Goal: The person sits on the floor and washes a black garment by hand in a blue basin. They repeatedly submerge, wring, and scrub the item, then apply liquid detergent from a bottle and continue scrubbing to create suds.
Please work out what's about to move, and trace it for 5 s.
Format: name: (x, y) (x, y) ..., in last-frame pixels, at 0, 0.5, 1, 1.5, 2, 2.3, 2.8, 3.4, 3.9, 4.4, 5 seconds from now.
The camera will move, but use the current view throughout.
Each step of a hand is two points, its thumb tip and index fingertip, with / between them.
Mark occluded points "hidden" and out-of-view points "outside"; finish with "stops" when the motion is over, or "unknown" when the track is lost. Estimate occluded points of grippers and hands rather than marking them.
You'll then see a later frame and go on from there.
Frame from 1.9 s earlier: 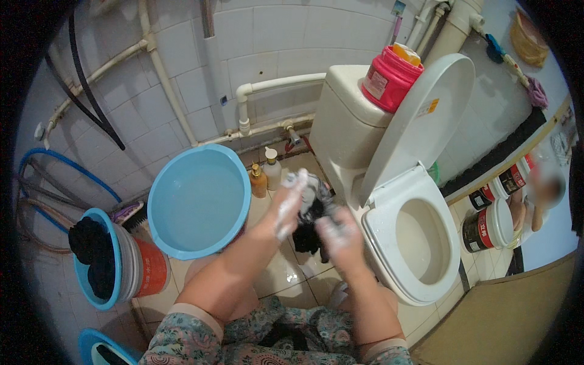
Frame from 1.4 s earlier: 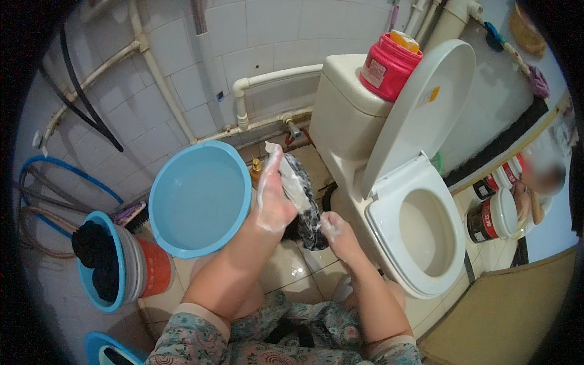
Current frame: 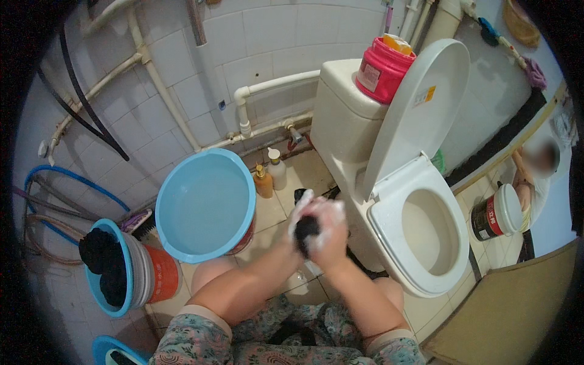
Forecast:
soapy black garment: (308, 228) (313, 203) (327, 213) (324, 224) (321, 217) (325, 222) (342, 210) (317, 210) (346, 209) (314, 220) (346, 218)
left hand: (306, 192)/(314, 202) (267, 166)/(296, 185) (324, 187)/(333, 193) (314, 192)/(316, 203) (311, 181)/(333, 197) (319, 192)/(328, 195) (328, 189)/(344, 193) (309, 185)/(319, 194) (328, 186)/(341, 194) (309, 195)/(322, 200) (336, 193)/(344, 197)
right hand: (315, 214)/(316, 205) (338, 204)/(320, 192) (292, 247)/(293, 235) (329, 207)/(335, 208) (330, 205)/(328, 205) (330, 193)/(335, 183) (347, 204)/(354, 192) (315, 215)/(324, 202) (347, 215)/(353, 197) (300, 231)/(306, 224) (345, 204)/(357, 196)

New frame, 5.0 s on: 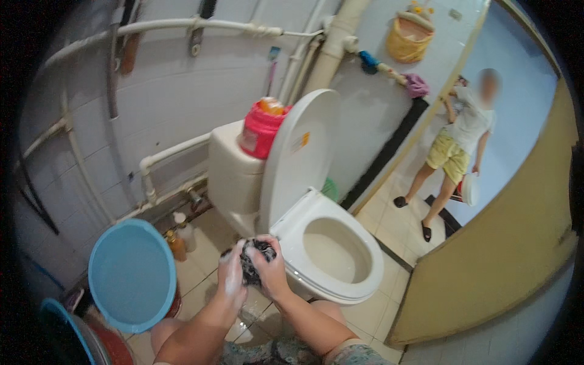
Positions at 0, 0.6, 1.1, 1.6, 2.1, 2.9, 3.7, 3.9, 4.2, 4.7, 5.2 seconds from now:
soapy black garment: (253, 261) (249, 257) (247, 273) (252, 254) (256, 271) (248, 265) (237, 270) (247, 274) (234, 262) (245, 267) (242, 272)
left hand: (239, 243)/(246, 245) (239, 237)/(251, 251) (235, 247)/(243, 253) (227, 243)/(240, 243) (250, 260)/(257, 262) (232, 251)/(244, 246) (225, 256)/(238, 263) (235, 251)/(241, 254) (211, 234)/(219, 241) (238, 242)/(254, 251) (228, 247)/(238, 253)
right hand: (248, 250)/(257, 241) (229, 295)/(231, 292) (246, 248)/(257, 258) (268, 237)/(270, 232) (244, 249)/(253, 256) (260, 248)/(247, 248) (226, 303)/(222, 296) (243, 252)/(248, 247) (242, 255)/(237, 253) (229, 304)/(225, 296) (240, 258)/(246, 253)

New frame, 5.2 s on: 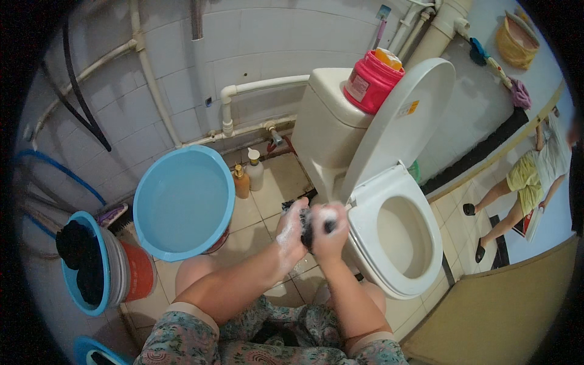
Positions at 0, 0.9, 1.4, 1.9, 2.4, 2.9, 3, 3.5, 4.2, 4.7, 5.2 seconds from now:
soapy black garment: (308, 228) (317, 226) (309, 213) (314, 217) (308, 206) (328, 213) (337, 225) (303, 202) (285, 206) (286, 206) (296, 210)
left hand: (302, 197)/(310, 207) (312, 200)/(320, 207) (295, 182)/(305, 188) (313, 192)/(324, 201) (293, 172)/(308, 175) (299, 190)/(314, 193) (315, 211)/(334, 226) (306, 194)/(329, 192) (300, 195)/(315, 188) (303, 201)/(314, 195) (331, 223)/(343, 209)
right hand: (312, 212)/(320, 209) (316, 215)/(327, 207) (326, 207)/(323, 199) (276, 258)/(284, 256) (337, 204)/(328, 201) (379, 198)/(373, 199) (376, 192)/(376, 196) (285, 239)/(286, 231) (298, 217)/(299, 193) (303, 213)/(311, 192) (334, 210)/(330, 196)

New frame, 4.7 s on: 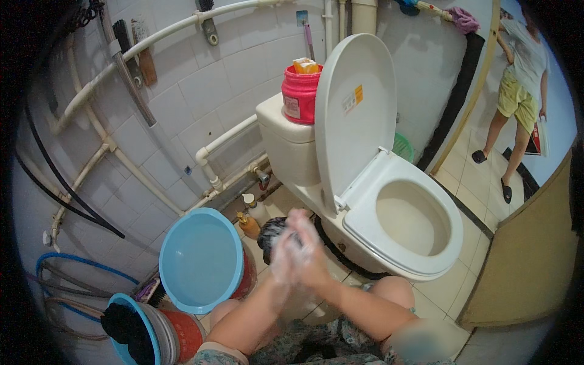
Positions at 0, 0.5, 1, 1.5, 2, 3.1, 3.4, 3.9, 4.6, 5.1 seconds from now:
soapy black garment: (276, 237) (280, 239) (309, 250) (322, 233) (317, 240) (316, 228) (304, 238) (308, 246) (295, 262) (298, 245)
left hand: (290, 227)/(301, 218) (315, 239)/(324, 221) (330, 240)/(343, 229) (333, 239)/(348, 238) (303, 219)/(328, 223) (297, 221)/(305, 216) (294, 223)/(306, 226) (288, 216)/(303, 221) (298, 224)/(311, 235) (272, 215)/(280, 221)
right hand: (290, 238)/(292, 217) (314, 225)/(307, 214) (340, 229)/(336, 212) (351, 216)/(350, 212) (289, 270)/(292, 259) (326, 218)/(332, 205) (281, 275)/(288, 271) (317, 227)/(301, 222) (283, 261)/(293, 253) (314, 227)/(303, 226)

